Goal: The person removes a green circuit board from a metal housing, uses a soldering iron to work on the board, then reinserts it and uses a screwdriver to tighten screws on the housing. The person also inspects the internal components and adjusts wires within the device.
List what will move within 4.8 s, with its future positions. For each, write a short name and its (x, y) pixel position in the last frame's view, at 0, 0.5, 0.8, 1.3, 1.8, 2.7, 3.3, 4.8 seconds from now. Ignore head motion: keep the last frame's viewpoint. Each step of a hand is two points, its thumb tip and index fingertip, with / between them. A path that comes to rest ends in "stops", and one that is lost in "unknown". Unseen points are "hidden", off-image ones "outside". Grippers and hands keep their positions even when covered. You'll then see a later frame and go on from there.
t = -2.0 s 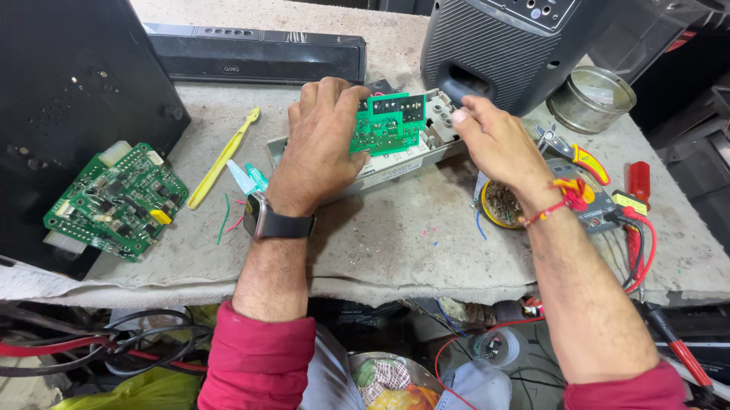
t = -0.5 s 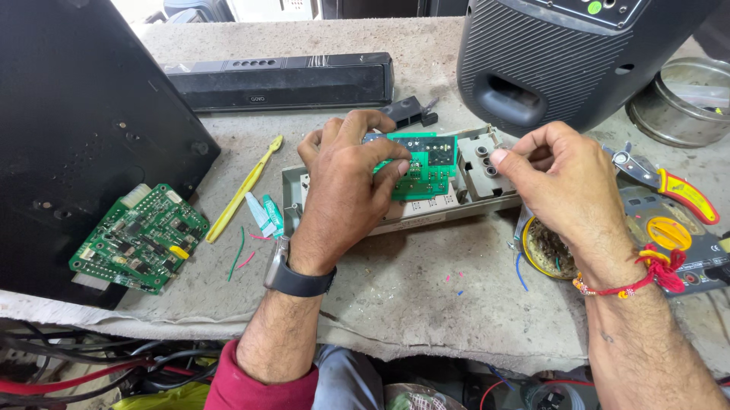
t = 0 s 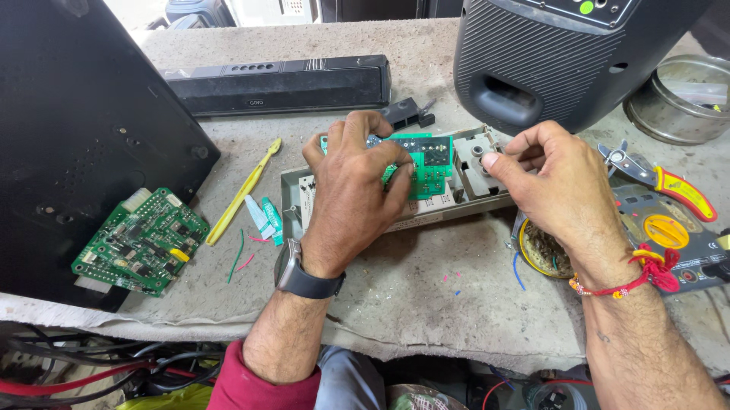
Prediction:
green circuit board with relays: (394, 166) (401, 165) (404, 161) (417, 161) (420, 161) (436, 158) (424, 162) (382, 171)
left hand: (408, 171)/(405, 164) (412, 175)/(408, 168) (413, 174)/(409, 166) (412, 165)/(413, 156) (414, 168)/(426, 156) (440, 167)/(438, 152) (438, 176)/(432, 140) (394, 183)/(379, 150)
right hand: (489, 160)/(511, 154) (492, 162)/(519, 151) (490, 160)/(517, 147) (495, 162)/(522, 148) (500, 163)/(528, 148) (510, 168)/(546, 145) (504, 166)/(536, 147) (451, 185)/(482, 149)

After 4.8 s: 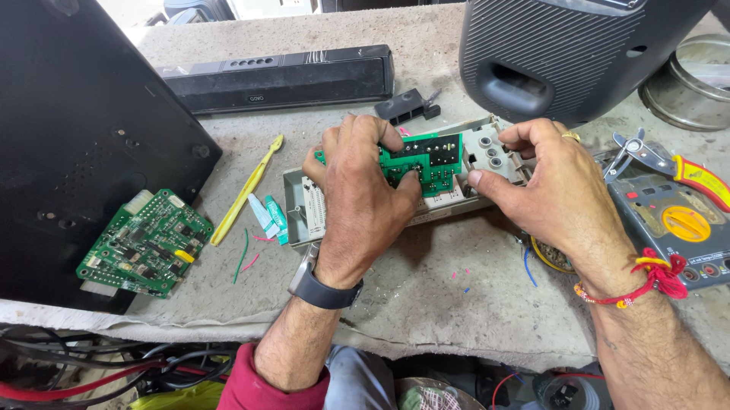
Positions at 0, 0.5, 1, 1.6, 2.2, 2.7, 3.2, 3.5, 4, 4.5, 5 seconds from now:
green circuit board with relays: (399, 166) (396, 178) (380, 190) (367, 199) (341, 219) (345, 212) (342, 211) (338, 208) stops
grey device housing with white board: (408, 198) (389, 202) stops
red-handled soldering iron: hidden hidden outside outside outside outside outside (718, 387) (729, 389) (722, 382) outside
left hand: (412, 178)/(397, 142) (408, 191)/(397, 163) (393, 201)/(378, 177) (381, 210)/(365, 185) (355, 225)/(336, 203) (361, 228)/(343, 210) (353, 232)/(344, 231) (346, 228)/(338, 228) (348, 230)/(339, 228) (350, 231)/(339, 227) (347, 228)/(338, 219)
right hand: (474, 179)/(508, 137) (574, 158)/(616, 130) outside outside outside outside outside outside outside outside outside

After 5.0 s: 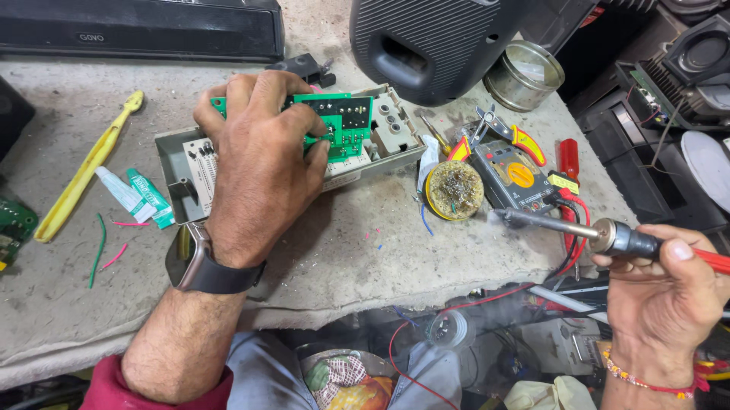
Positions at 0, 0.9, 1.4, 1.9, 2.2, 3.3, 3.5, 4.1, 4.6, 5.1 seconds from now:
green circuit board with relays: (314, 125) (317, 120) (365, 103) (373, 104) (369, 105) (373, 107) (371, 109) (368, 112) (350, 120) (335, 118)
red-handled soldering iron: (636, 244) (577, 223) (545, 183) (538, 189) (535, 191) (535, 191) (535, 192) (529, 192) (520, 195) (495, 183)
left hand: (324, 147)/(320, 134) (324, 138)/(322, 134) (378, 122)/(374, 115) (383, 130)/(385, 113) (379, 128)/(376, 120) (368, 126)/(383, 73) (369, 128)/(381, 76) (367, 131)/(379, 80) (351, 137)/(361, 84) (338, 134)/(342, 74)
right hand: (673, 250)/(646, 253) (597, 244)/(595, 223) (566, 201)/(564, 182) (558, 206)/(559, 189) (554, 209)/(558, 188) (556, 206)/(559, 185) (556, 205)/(560, 185) (549, 205)/(555, 185) (546, 211)/(550, 188) (514, 200)/(541, 167)

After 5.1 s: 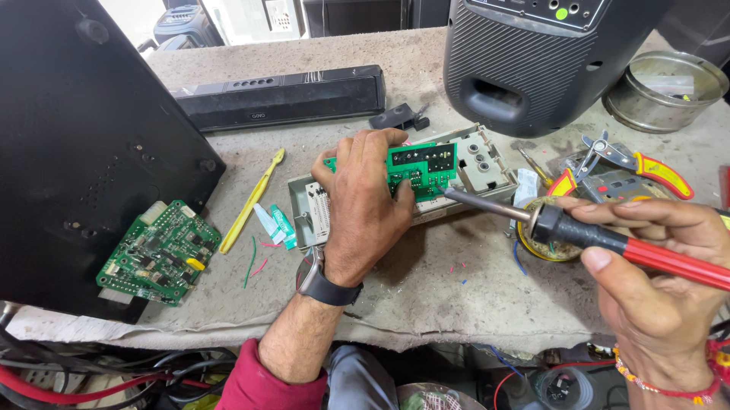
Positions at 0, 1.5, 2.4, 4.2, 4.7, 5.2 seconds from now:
green circuit board with relays: (399, 173) (381, 178) (379, 180) (385, 179) (399, 198) (386, 210)
red-handled soldering iron: (576, 231) (485, 234) (452, 233) hidden outside outside
left hand: (404, 185)/(402, 138) (377, 189)/(376, 149) (377, 193)/(372, 152) (372, 193)/(383, 156) (371, 208)/(390, 187) (366, 200)/(360, 180)
right hand: (593, 253)/(627, 217) (497, 244)/(508, 214) (487, 246)/(459, 217) unknown

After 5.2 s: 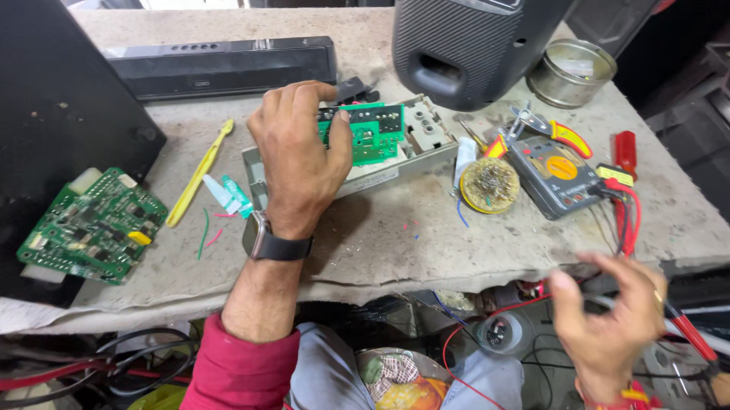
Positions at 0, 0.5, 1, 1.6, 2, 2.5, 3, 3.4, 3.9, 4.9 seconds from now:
green circuit board with relays: (356, 133) (338, 147) (328, 169) (355, 190) (349, 168) (347, 185) (346, 182) (331, 198) (345, 190) (340, 186)
grey device housing with white board: (356, 159) (351, 168) (351, 192) (362, 230) (360, 227) (343, 235) (349, 244) (350, 258) (340, 258) (340, 258)
round yellow flux tin: (489, 184) (528, 172) (673, 208) (666, 214) stops
left hand: (339, 121)/(335, 100) (351, 211)/(349, 202) (327, 239)/(335, 222) (295, 247)/(300, 224) (275, 186)/(265, 140) (294, 152)/(292, 145) (296, 273)/(262, 142) (284, 287)/(256, 154) (285, 220)/(293, 165) (290, 173)/(292, 171)
right hand: (558, 275)/(592, 259) (516, 217)/(545, 127) (626, 216)/(692, 150) (381, 249)/(393, 143) (369, 208)/(382, 129) (366, 239)/(365, 151) (374, 231)/(378, 142) (382, 231)/(345, 179) (375, 242)/(371, 168) (394, 241)/(371, 205)

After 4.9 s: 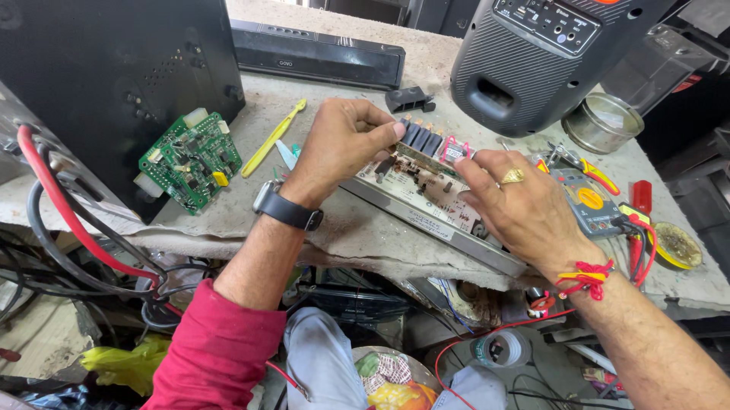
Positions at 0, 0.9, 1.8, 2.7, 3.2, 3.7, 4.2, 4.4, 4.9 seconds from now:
green circuit board with relays: (436, 148) (429, 183) outside outside outside outside outside outside outside
grey device housing with white board: (431, 196) (426, 197) (459, 398) outside outside outside outside outside outside
left hand: (401, 129)/(396, 131) (382, 165)/(362, 125) outside/(444, 362) outside outside outside outside outside outside/(394, 405)
right hand: (467, 200)/(464, 163) (443, 249)/(478, 164) outside/(523, 398) outside outside outside outside outside outside

